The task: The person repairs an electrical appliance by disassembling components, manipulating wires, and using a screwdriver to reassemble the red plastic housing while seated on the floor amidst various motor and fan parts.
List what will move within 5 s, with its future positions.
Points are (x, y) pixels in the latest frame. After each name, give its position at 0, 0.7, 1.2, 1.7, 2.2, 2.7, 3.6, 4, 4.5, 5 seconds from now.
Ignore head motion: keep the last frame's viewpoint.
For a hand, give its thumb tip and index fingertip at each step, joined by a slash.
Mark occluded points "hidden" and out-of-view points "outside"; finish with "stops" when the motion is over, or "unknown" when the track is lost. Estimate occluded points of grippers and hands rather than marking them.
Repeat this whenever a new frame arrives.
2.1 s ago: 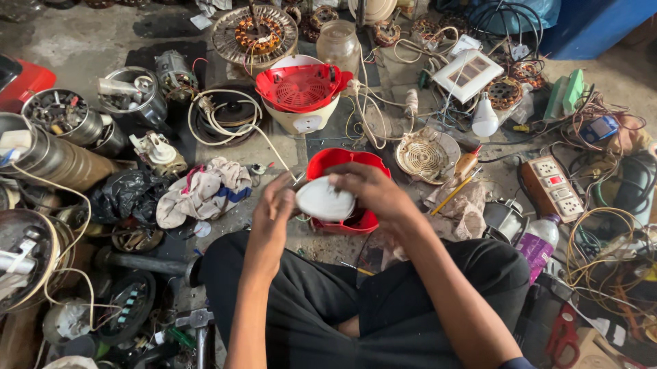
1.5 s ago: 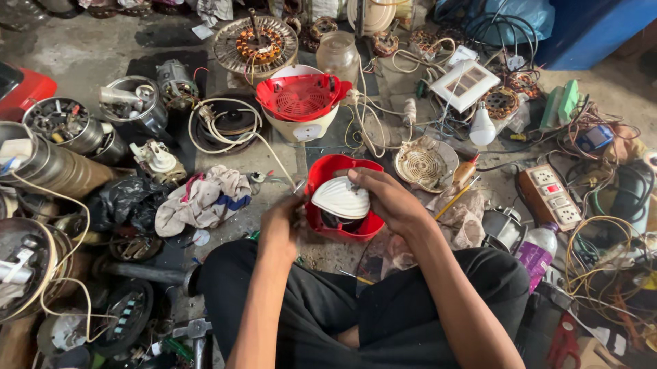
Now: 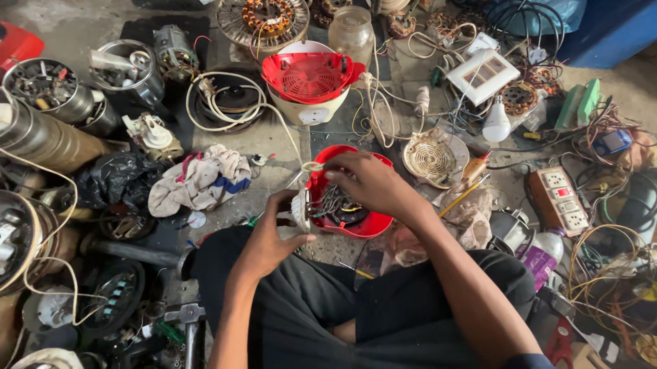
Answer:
white ribbed plastic switch cover: (301, 210) (304, 207) (302, 213) (302, 217) (308, 213) (310, 207) (308, 208) (312, 208) (314, 201) (318, 195)
red plastic housing with motor: (351, 192) (356, 191) (355, 191) (353, 191) (353, 189) (354, 186) (357, 187) (361, 181) (361, 179) (359, 186)
left hand: (314, 239)/(295, 192) (318, 231)/(292, 191) (319, 229)/(298, 190) (313, 236)/(301, 191) (321, 229)/(306, 186) (326, 228)/(308, 181) (325, 227)/(311, 183) (320, 227)/(310, 185) (324, 222)/(313, 174) (321, 225)/(301, 175)
right hand: (329, 176)/(327, 164) (352, 188)/(345, 176) (337, 207)/(329, 184) (327, 208)/(315, 200) (334, 202)/(320, 193) (331, 197)/(323, 189) (338, 202)/(324, 191) (340, 200)/(324, 192) (322, 206)/(319, 188) (323, 205)/(320, 185)

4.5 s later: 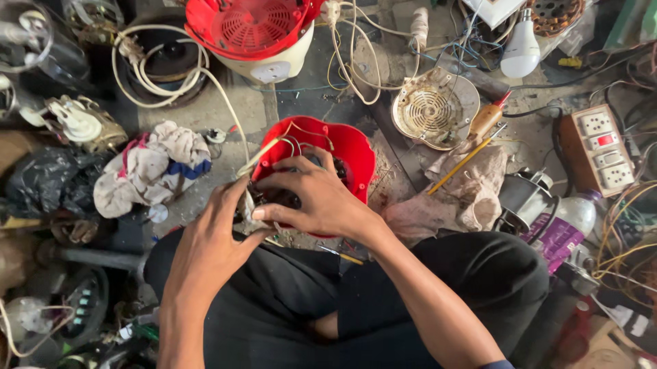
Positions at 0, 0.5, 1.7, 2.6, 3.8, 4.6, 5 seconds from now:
white ribbed plastic switch cover: (253, 210) (260, 199) (254, 197) (254, 199) (258, 192) (248, 202) (242, 203)
red plastic housing with motor: (316, 172) (313, 181) (293, 175) (292, 177) (295, 169) (291, 180) (292, 180)
small red knob: hidden hidden (118, 252) (118, 252) hidden (216, 221) (235, 221)
left hand: (270, 233)/(246, 176) (270, 233)/(229, 180) (256, 230)/(228, 193) (252, 230)/(232, 193) (162, 225)/(167, 217) (211, 216)/(219, 198) (228, 218)/(236, 208)
right hand: (259, 220)/(262, 189) (265, 213)/(266, 181) (268, 210)/(271, 174) (263, 211)/(269, 175) (267, 214)/(268, 180) (253, 228)/(257, 191) (248, 229)/(250, 190)

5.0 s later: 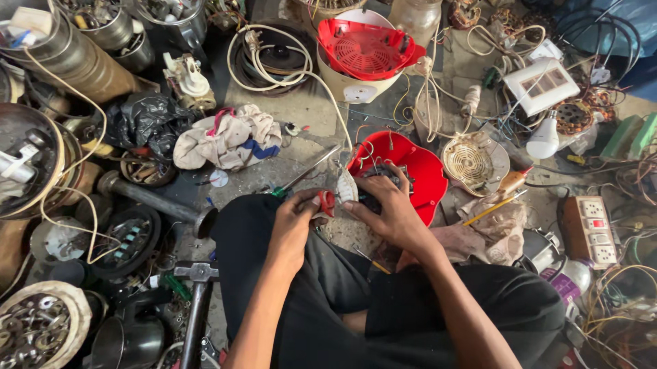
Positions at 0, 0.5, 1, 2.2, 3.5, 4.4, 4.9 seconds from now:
left hand: (317, 200)/(324, 194) (324, 199)/(328, 194) (311, 200)/(323, 193) (323, 213)/(326, 190) (328, 209)/(331, 197) (324, 203)/(326, 197) (324, 205)/(325, 198)

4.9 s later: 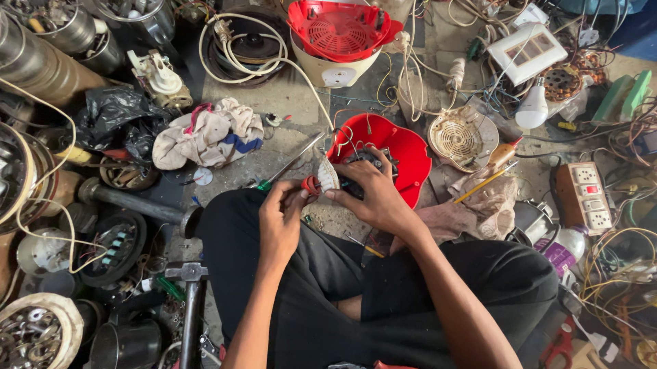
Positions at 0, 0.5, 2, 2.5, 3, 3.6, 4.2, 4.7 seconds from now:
white ribbed plastic switch cover: (327, 176) (328, 175) (327, 174) (327, 174) (326, 171) (333, 164) (327, 172) (327, 172)
small red knob: (310, 186) (316, 184) (315, 181) (316, 182) (314, 180) (328, 165) (304, 184) (314, 181)
left hand: (305, 193)/(305, 186) (310, 191)/(309, 183) (300, 199)/(308, 182) (301, 201)/(309, 187) (303, 197)/(307, 179) (315, 181)/(325, 171) (297, 194)/(297, 184) (306, 192)/(308, 177)

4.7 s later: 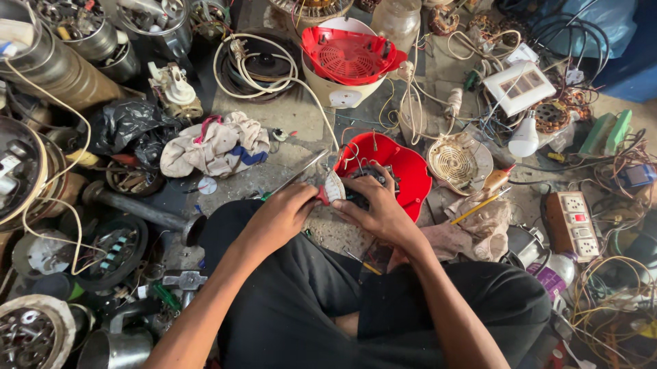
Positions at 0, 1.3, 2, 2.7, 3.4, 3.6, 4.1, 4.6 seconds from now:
left hand: (314, 206)/(316, 191) (319, 207)/(310, 195) (314, 193)/(309, 198) (317, 195)/(307, 203) (316, 199)/(310, 198) (315, 191)/(310, 199) (303, 187)/(314, 211) (315, 193)/(320, 208)

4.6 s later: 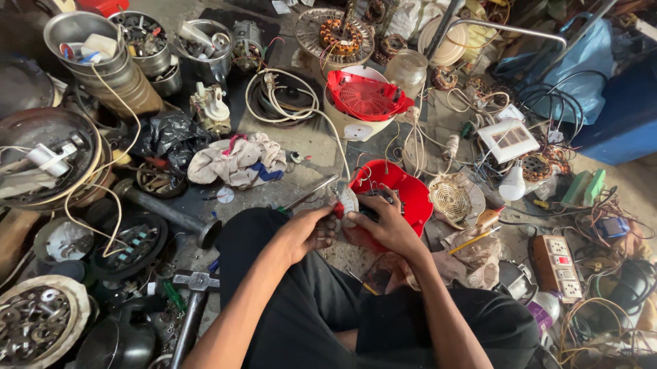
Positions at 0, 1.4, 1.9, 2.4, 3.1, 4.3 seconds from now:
left hand: (332, 204)/(335, 218) (332, 215)/(328, 198) (334, 211)/(330, 205) (332, 203)/(332, 222) (332, 208)/(328, 213) (333, 210)/(331, 214)

